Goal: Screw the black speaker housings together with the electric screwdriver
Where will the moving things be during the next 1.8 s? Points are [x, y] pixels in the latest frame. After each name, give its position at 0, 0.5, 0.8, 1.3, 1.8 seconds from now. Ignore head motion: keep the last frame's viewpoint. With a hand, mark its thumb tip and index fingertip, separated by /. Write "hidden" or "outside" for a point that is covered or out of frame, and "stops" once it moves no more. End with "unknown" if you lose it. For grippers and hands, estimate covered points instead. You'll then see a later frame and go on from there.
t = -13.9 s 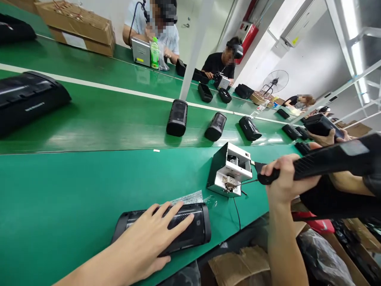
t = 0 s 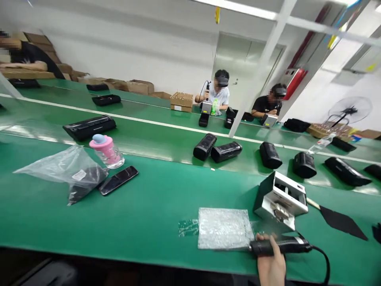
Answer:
black electric screwdriver: [280, 245] [285, 253] [288, 252] [290, 250] [292, 250]
black speaker housing: hidden [208, 218] [213, 220] [222, 224] [211, 226]
right hand: [272, 235]/[271, 236] [281, 243]/[277, 241] [281, 243]/[277, 242] [281, 243]/[280, 243] [281, 244]/[281, 240]

